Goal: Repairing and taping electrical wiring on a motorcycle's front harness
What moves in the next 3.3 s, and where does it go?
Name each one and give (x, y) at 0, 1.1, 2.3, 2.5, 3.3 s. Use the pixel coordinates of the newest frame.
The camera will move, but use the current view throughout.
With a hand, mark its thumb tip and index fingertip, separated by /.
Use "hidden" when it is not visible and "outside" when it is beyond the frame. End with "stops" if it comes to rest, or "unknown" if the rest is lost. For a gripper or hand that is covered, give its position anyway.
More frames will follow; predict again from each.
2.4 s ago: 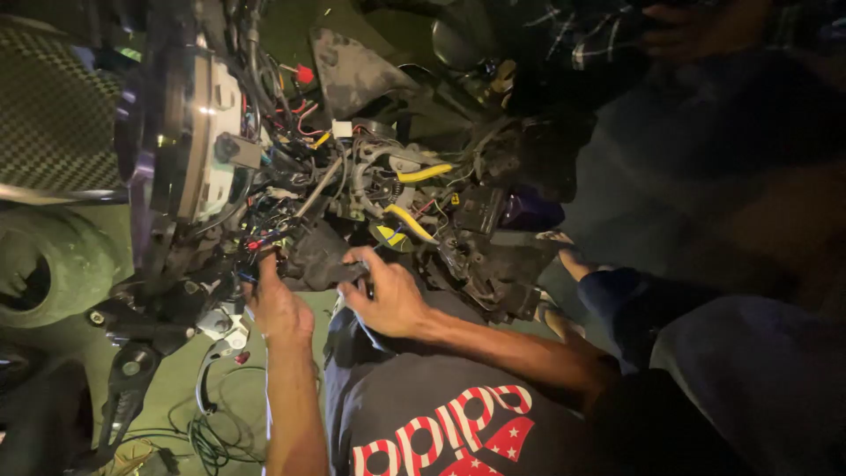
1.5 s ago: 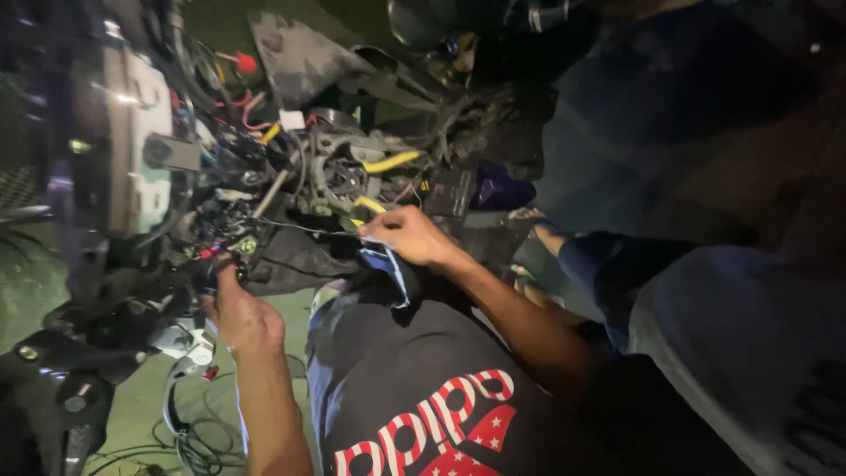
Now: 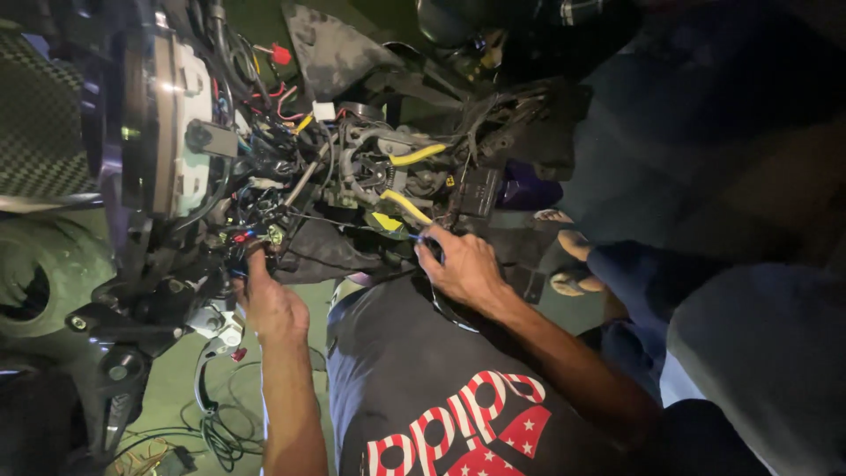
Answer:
black fabric pouch with light blue trim: (449, 304) (384, 318) (388, 283) (389, 292) (380, 325)
left hand: (255, 237)/(241, 256) (258, 245)/(246, 251) (272, 276)/(271, 267) (280, 275)/(268, 271) (261, 305)/(281, 287)
right hand: (422, 249)/(424, 238) (351, 297)/(351, 282) (343, 243)/(339, 238) (337, 256)/(336, 253) (339, 307)/(342, 293)

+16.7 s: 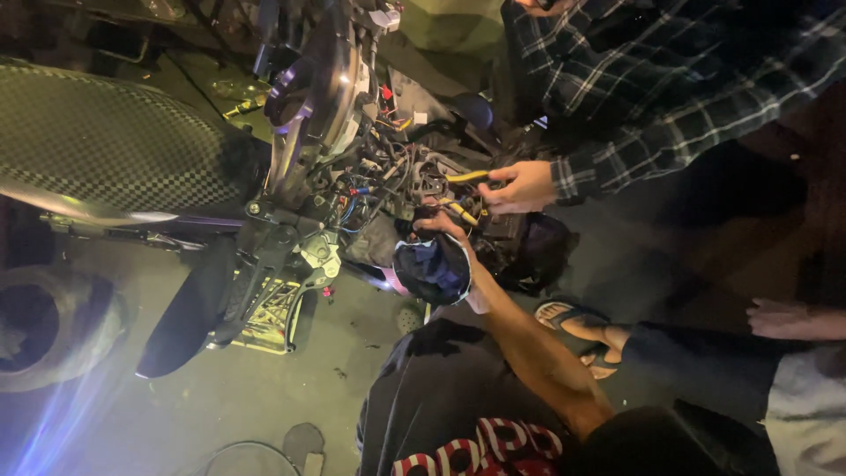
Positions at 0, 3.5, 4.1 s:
black fabric pouch with light blue trim: (432, 268) hidden (377, 359)
right hand: (419, 242)/(410, 228) (493, 307)/(490, 279) (375, 333)/(368, 276)

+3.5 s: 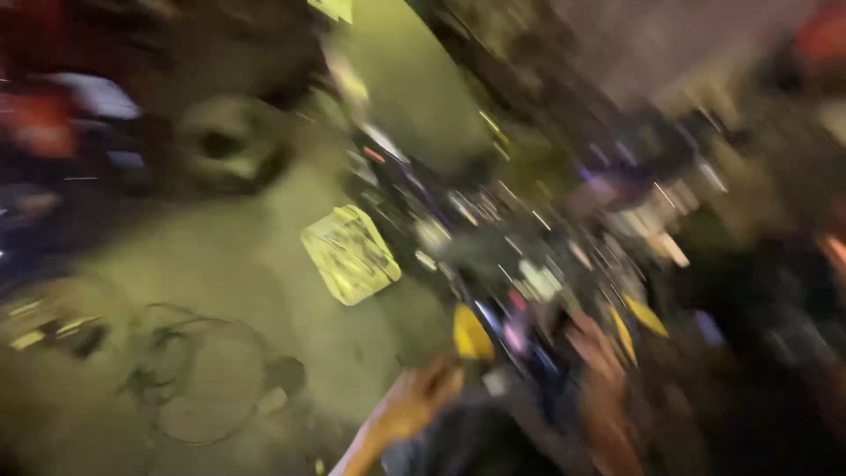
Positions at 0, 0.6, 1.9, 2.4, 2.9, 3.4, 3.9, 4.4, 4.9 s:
black fabric pouch with light blue trim: hidden (457, 350) (499, 397) hidden hidden hidden hidden hidden hidden
small black and blue tape roll: hidden hidden hidden (518, 188) (531, 186) (545, 184) (532, 196) (523, 197) (542, 181)
left hand: (454, 384)/(453, 374) (420, 312)/(446, 293) (463, 387)/(463, 387) (399, 444)/(390, 454) (392, 425)/(386, 415) (406, 420)/(390, 417) (368, 401)/(365, 398) (414, 414)/(411, 413) (425, 422)/(423, 430)
right hand: (566, 343)/(568, 318) (489, 321)/(490, 270) (520, 399)/(515, 391) (511, 194)/(500, 181) (516, 184)/(507, 180) (531, 183)/(525, 170) (529, 205)/(523, 159) (519, 200)/(522, 165) (531, 178)/(523, 173)

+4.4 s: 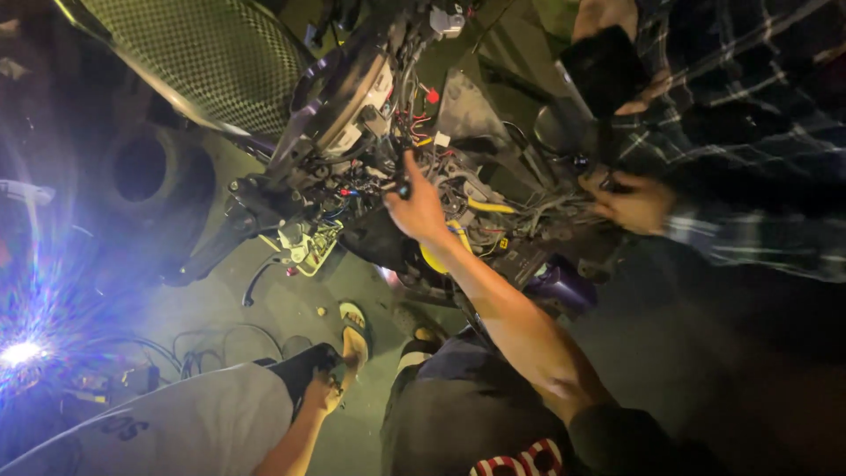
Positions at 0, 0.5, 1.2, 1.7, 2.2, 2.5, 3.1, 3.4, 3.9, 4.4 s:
black fabric pouch with light blue trim: hidden hidden hidden hidden hidden hidden hidden hidden (379, 437) (370, 390)
small black and blue tape roll: (403, 189) (426, 170) (430, 160) (425, 162) (434, 160) (432, 163) (426, 170) (424, 174) (395, 403) (400, 342)
left hand: (348, 379)/(349, 377) (354, 388)/(348, 396) (351, 380)/(350, 379) (346, 374)/(346, 370) (329, 338)/(327, 338) (343, 274)/(341, 267) unknown
right hand: (390, 194)/(409, 151) (408, 169)/(404, 162) (405, 161)/(412, 161) (403, 163)/(405, 170) (414, 164)/(411, 162) (394, 163)/(396, 168) (395, 168)/(391, 172) (406, 168)/(411, 154) (381, 416)/(371, 406) (377, 416)/(381, 404)

